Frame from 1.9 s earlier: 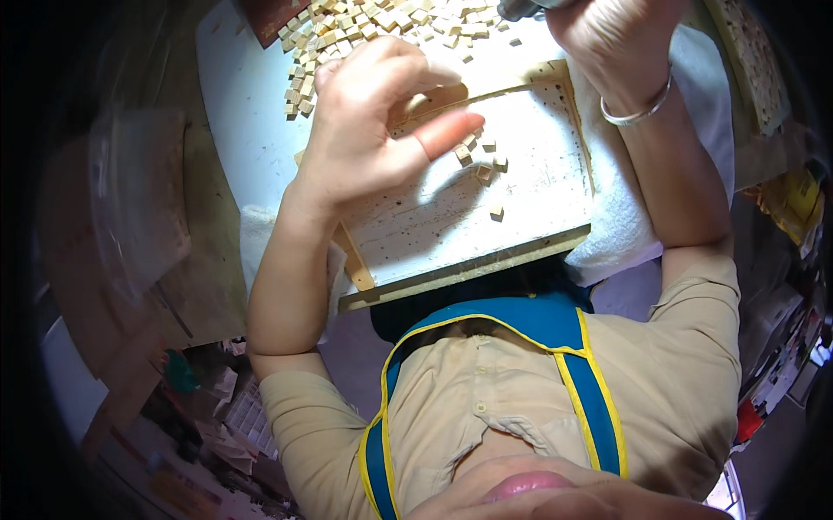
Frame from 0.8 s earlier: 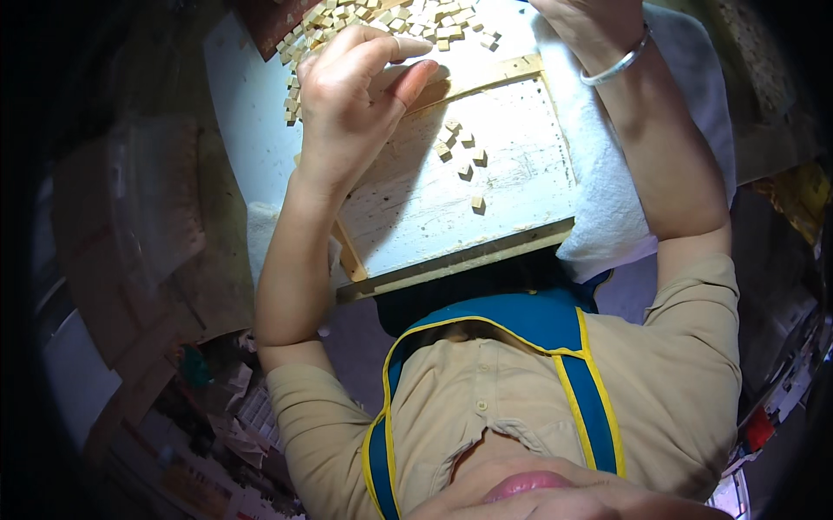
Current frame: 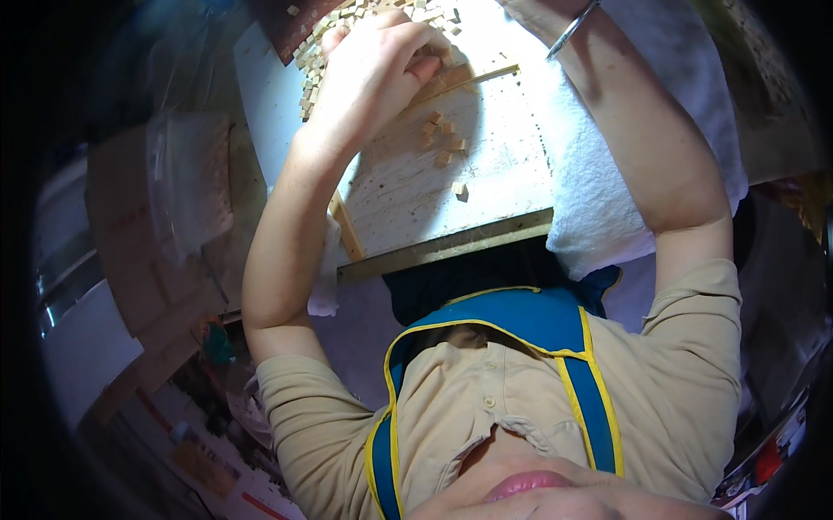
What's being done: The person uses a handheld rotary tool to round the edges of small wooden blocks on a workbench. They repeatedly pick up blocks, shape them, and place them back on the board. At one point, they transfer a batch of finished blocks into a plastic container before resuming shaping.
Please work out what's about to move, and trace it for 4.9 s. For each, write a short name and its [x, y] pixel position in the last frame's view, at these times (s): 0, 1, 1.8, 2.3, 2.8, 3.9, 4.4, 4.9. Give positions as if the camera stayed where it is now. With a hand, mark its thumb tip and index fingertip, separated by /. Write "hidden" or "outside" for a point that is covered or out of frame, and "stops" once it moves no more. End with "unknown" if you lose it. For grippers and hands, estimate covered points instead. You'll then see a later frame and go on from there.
handheld rotary tool: hidden [424, 17] [407, 28] [412, 43] [434, 50] [427, 45] [427, 4] [437, 7]
small wooden block: hidden [416, 94] [422, 90] [426, 91] [432, 88] [430, 89] [434, 104] [440, 121]
left hand: [431, 61]/[431, 48] [405, 106]/[416, 94] [422, 104]/[418, 85] [429, 107]/[417, 93] [436, 103]/[424, 92] [434, 104]/[420, 94] [430, 86]/[444, 64] [428, 72]/[444, 57]

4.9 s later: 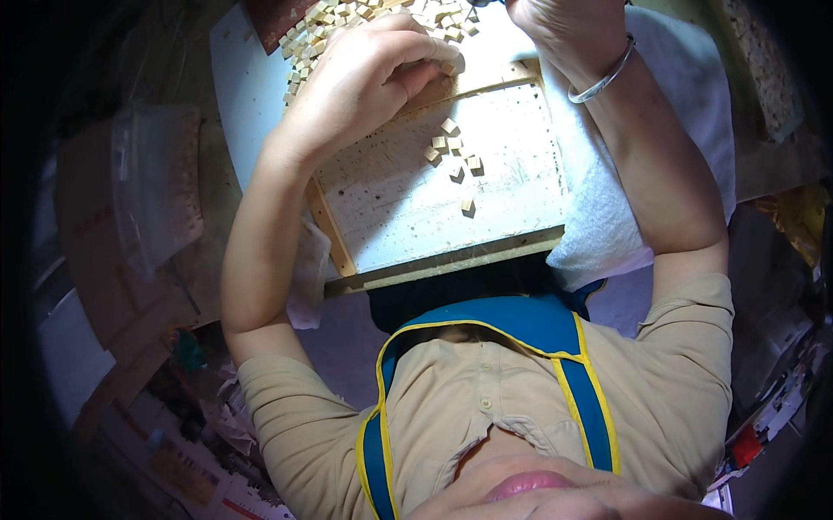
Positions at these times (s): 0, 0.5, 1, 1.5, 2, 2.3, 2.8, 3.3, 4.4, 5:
handheld rotary tool: [484, 3] [478, 8] [464, 17] [433, 48] [436, 51] [441, 51] [458, 60] [470, 15] [470, 9] [449, 22]
small wooden block: [449, 68] [441, 84] [425, 95] [437, 92] [440, 91] [439, 92] [440, 93] [441, 99] [426, 127] [426, 127]
small wooden block: hidden hidden hidden hidden hidden hidden hidden hidden [418, 58] [419, 89]
left hand: [435, 70]/[456, 56] [433, 87]/[437, 69] [419, 113]/[420, 92] [432, 109]/[429, 92] [435, 105]/[430, 90] [436, 106]/[428, 90] [434, 105]/[421, 92] [438, 114]/[432, 99] [416, 68]/[406, 47] [416, 107]/[410, 86]

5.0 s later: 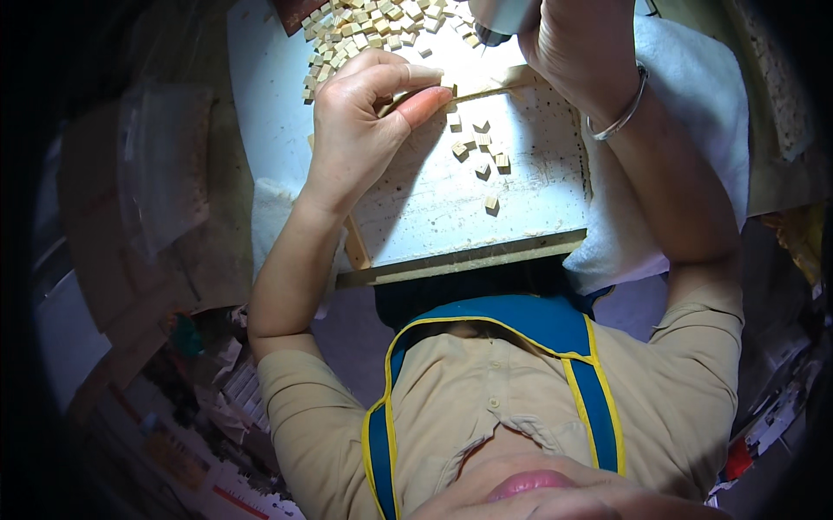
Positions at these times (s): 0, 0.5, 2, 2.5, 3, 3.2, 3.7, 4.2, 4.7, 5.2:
handheld rotary tool: [502, 16] [492, 28] [453, 52] [451, 46] [441, 25] [492, 14] outside [510, 0] [496, 17] [489, 25]
small wooden block: [448, 82] [452, 89] [454, 86] [453, 86] [456, 87] [457, 88] [448, 125] [448, 125] [448, 125] hidden
small wooden block: hidden hidden hidden hidden hidden hidden [421, 46] [458, 80] [466, 83] [466, 88]
left hand: [444, 100]/[440, 77] [454, 106]/[456, 77] [460, 98]/[448, 84] [459, 96]/[445, 81] [454, 95]/[448, 79] [456, 103]/[450, 88] [420, 71]/[412, 44] [458, 90]/[450, 70] [465, 102]/[458, 81] [467, 104]/[460, 81]
right hand: outside outside [376, 3]/outside [386, 28]/outside [374, 44]/outside outside unknown

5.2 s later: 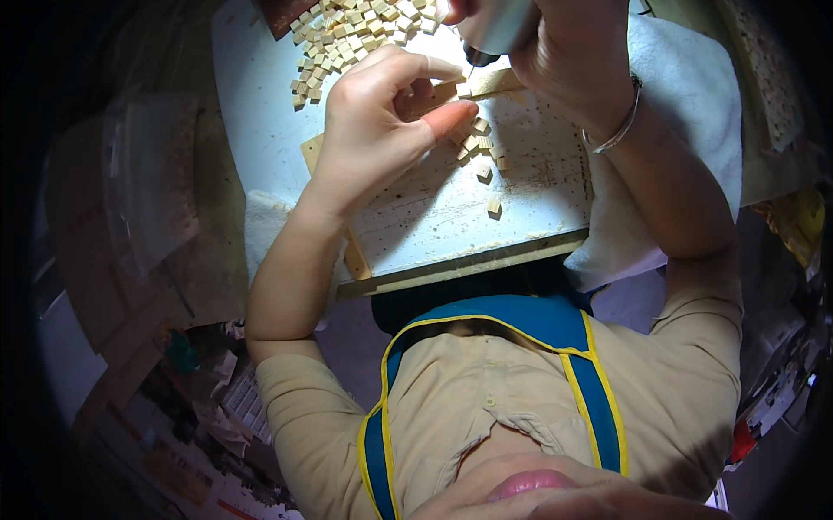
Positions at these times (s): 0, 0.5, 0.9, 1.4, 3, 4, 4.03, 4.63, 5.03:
handheld rotary tool: [497, 26] [479, 47] [475, 50] [471, 52] outside outside [526, 0] [487, 34] [491, 30]
small wooden block: [463, 90] [469, 90] [469, 88] [468, 89] [466, 125] stops
small wooden block: hidden hidden hidden hidden hidden [445, 73] [448, 72] [453, 89] [460, 84]
left hand: [464, 106]/[456, 83] [465, 105]/[460, 89] [470, 103]/[458, 89] [468, 100]/[455, 88] [449, 106]/[448, 75] [445, 88]/[443, 70] [449, 90]/[446, 72] [452, 108]/[447, 86] [453, 100]/[447, 82]
right hand: outside outside outside [408, 31]/outside unknown

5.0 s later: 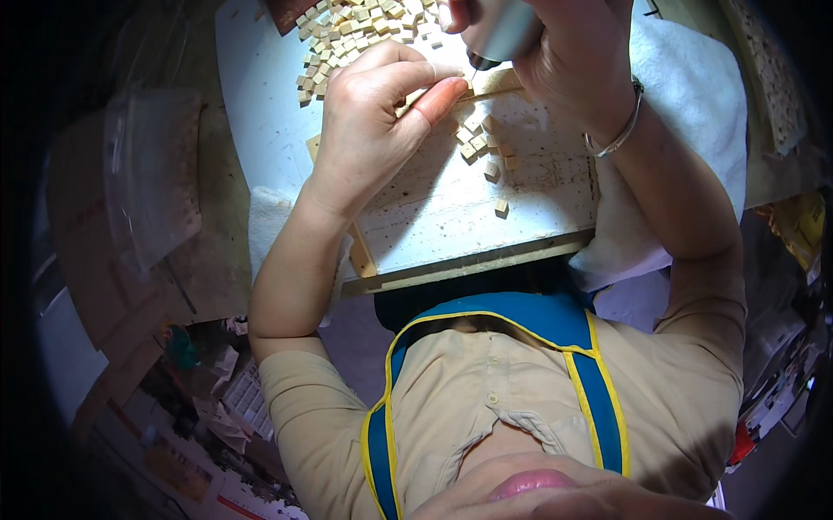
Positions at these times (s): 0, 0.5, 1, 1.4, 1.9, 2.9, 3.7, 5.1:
handheld rotary tool: [502, 29] [498, 32] [504, 29] [502, 33] [492, 41] [483, 55] [518, 23] [529, 15]
small wooden block: [467, 82] [472, 83] [473, 80] [475, 85] [474, 85] [475, 85] [475, 86] [518, 120]
right hand: outside outside outside outside outside [413, 21]/outside outside unknown

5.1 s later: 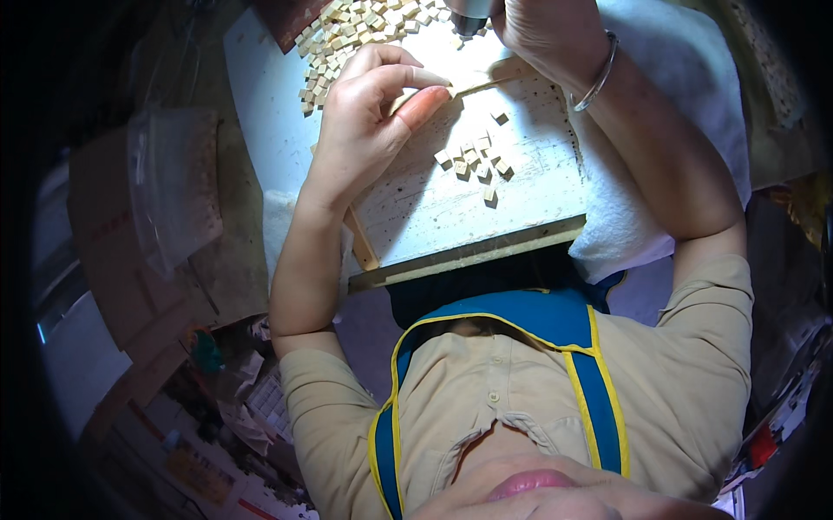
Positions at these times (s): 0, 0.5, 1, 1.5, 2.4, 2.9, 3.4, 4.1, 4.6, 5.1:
handheld rotary tool: [471, 12] [469, 18] [468, 20] [470, 19] [459, 32] [450, 42] [442, 48] [434, 64] [441, 47] [469, 12]
small wooden block: [452, 90] [461, 102] [465, 107] [445, 77] [438, 91] [456, 83] [457, 83] [456, 85] [453, 85] hidden
left hand: [439, 99]/[439, 81] [439, 93]/[439, 74] [450, 113]/[463, 93] [448, 100]/[442, 79] [433, 106]/[430, 82] [459, 98]/[447, 83] [461, 97]/[449, 83] [461, 94]/[449, 72] [463, 96]/[450, 82] [402, 63]/[394, 47]
right hand: outside outside outside outside outside outside outside [379, 33]/outside [405, 0]/outside outside

